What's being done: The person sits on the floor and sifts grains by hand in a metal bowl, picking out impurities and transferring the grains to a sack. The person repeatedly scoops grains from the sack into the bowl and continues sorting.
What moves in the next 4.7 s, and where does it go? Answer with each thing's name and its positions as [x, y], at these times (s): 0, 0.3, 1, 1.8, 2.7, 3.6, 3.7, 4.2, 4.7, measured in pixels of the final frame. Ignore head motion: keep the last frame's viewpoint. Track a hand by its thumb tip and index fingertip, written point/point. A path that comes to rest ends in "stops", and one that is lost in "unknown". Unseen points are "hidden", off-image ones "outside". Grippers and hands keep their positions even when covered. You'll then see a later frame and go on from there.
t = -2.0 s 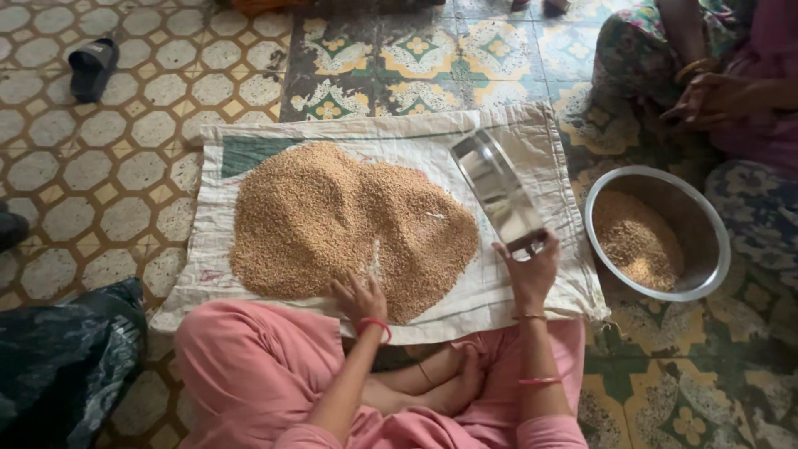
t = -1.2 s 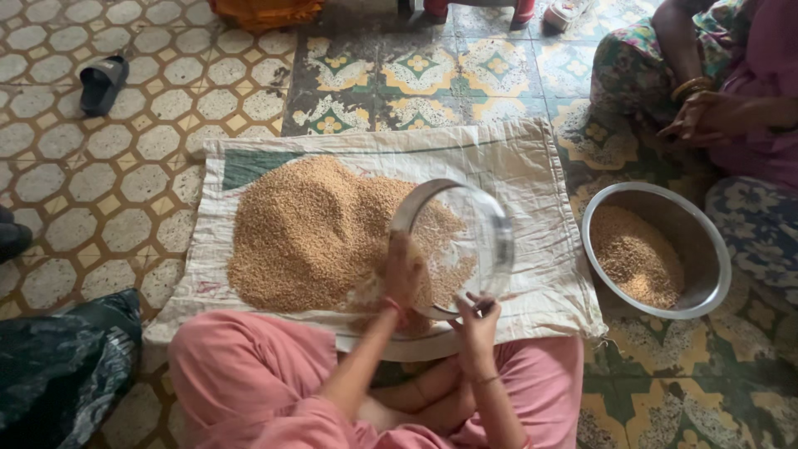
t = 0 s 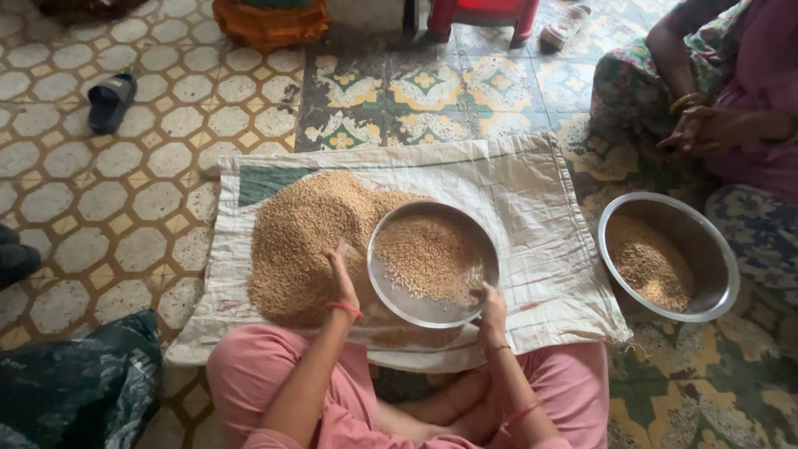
round metal sieve: [433, 264] [427, 267] [442, 250] [424, 267] [426, 268] [433, 257] [432, 256] [420, 282] [426, 325]
left hand: [324, 252]/[339, 238] [319, 255]/[336, 237] [307, 258]/[326, 240] [308, 259]/[328, 242] [298, 265]/[321, 248] [304, 259]/[326, 243] [306, 259]/[328, 245] [341, 251]/[349, 253] [371, 280]/[375, 272]
right hand: [486, 286]/[483, 284] [481, 284]/[477, 283] [483, 280]/[483, 277] [480, 277]/[475, 279] [475, 287]/[470, 289] [486, 278]/[479, 280] [477, 281]/[475, 282] [479, 295]/[477, 294] [491, 336]/[510, 320]

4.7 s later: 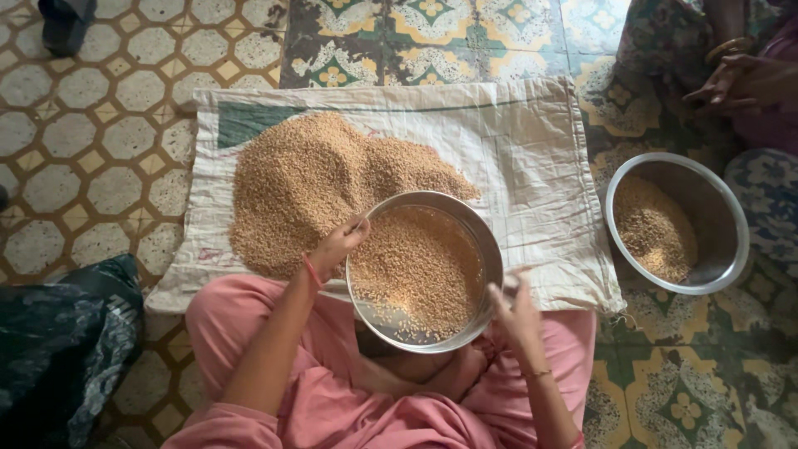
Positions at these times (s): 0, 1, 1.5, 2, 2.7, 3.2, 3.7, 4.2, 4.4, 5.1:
left hand: [368, 223]/[373, 214] [373, 224]/[379, 207] [373, 225]/[382, 208] [375, 223]/[385, 207] [373, 224]/[388, 209] [376, 235]/[389, 215] [369, 224]/[386, 209] stops
right hand: [491, 287]/[512, 272] [472, 277]/[478, 276] [429, 315]/[427, 312] [418, 271]/[445, 234] [454, 272]/[455, 268] [427, 275]/[427, 259] [374, 299]/[365, 283] [405, 333]/[398, 324] [423, 272]/[422, 267] [443, 224]/[443, 231]

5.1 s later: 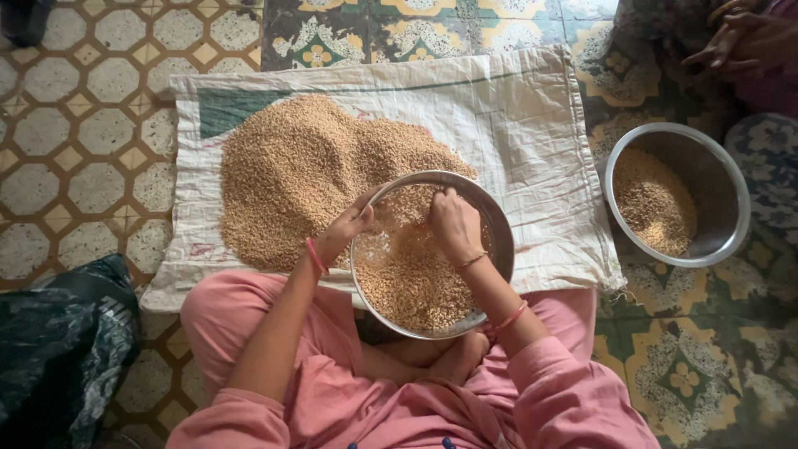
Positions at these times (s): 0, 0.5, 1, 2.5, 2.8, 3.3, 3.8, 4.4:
right hand: [442, 204]/[442, 212] [491, 220]/[490, 221] [480, 227]/[480, 228] [474, 225]/[476, 227] [471, 229]/[476, 228] [473, 222]/[480, 222] [477, 226]/[480, 231] [449, 267]/[447, 265]

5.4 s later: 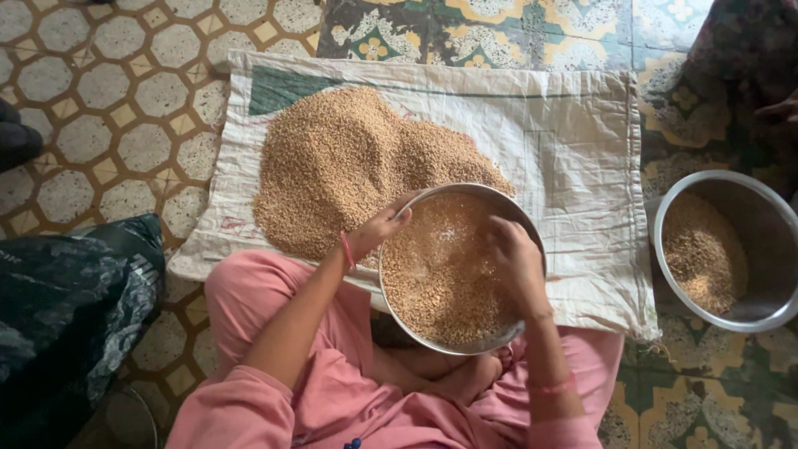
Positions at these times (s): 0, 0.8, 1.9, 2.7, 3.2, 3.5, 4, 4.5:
round metal sieve: [463, 268] [438, 267] [481, 258] [492, 259] [494, 263] stops
left hand: [412, 212]/[429, 194] [387, 230]/[400, 213] [429, 203]/[440, 182] [440, 204]/[455, 188] [443, 208]/[458, 191] [445, 206]/[460, 188] stops
right hand: [494, 242]/[492, 217] [461, 247]/[458, 236] [500, 221]/[517, 206] [498, 240]/[501, 223] [486, 237]/[486, 232] [468, 212]/[469, 209] [464, 217]/[471, 212] [449, 245]/[440, 252]

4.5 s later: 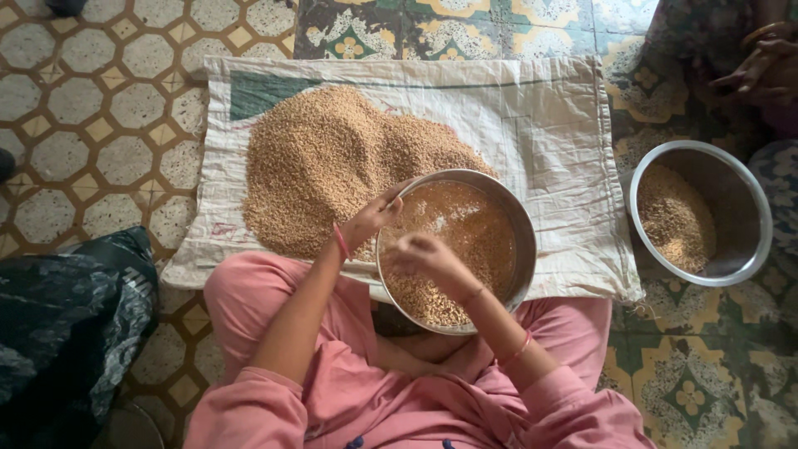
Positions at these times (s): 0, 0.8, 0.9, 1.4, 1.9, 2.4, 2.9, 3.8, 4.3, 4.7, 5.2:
right hand: [406, 239]/[399, 247] [443, 243]/[435, 251] [412, 277]/[406, 285] [481, 254]/[479, 251] [475, 253]/[476, 251] [452, 291]/[454, 291] [469, 247]/[467, 237] [473, 262]/[477, 253] [438, 258]/[463, 225] [418, 226]/[447, 186] [451, 260]/[447, 249]

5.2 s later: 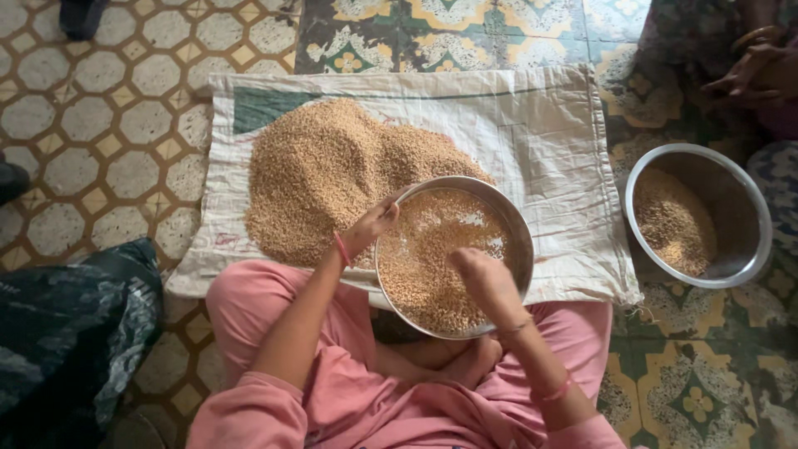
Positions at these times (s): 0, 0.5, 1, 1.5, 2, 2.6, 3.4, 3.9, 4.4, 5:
right hand: [456, 273]/[452, 261] [413, 318]/[403, 306] [450, 327]/[440, 324] [481, 282]/[491, 273] [413, 296]/[405, 289] [452, 227]/[457, 202] [434, 239]/[439, 235] [459, 230]/[467, 233] [389, 258]/[386, 223] [461, 251]/[464, 254]

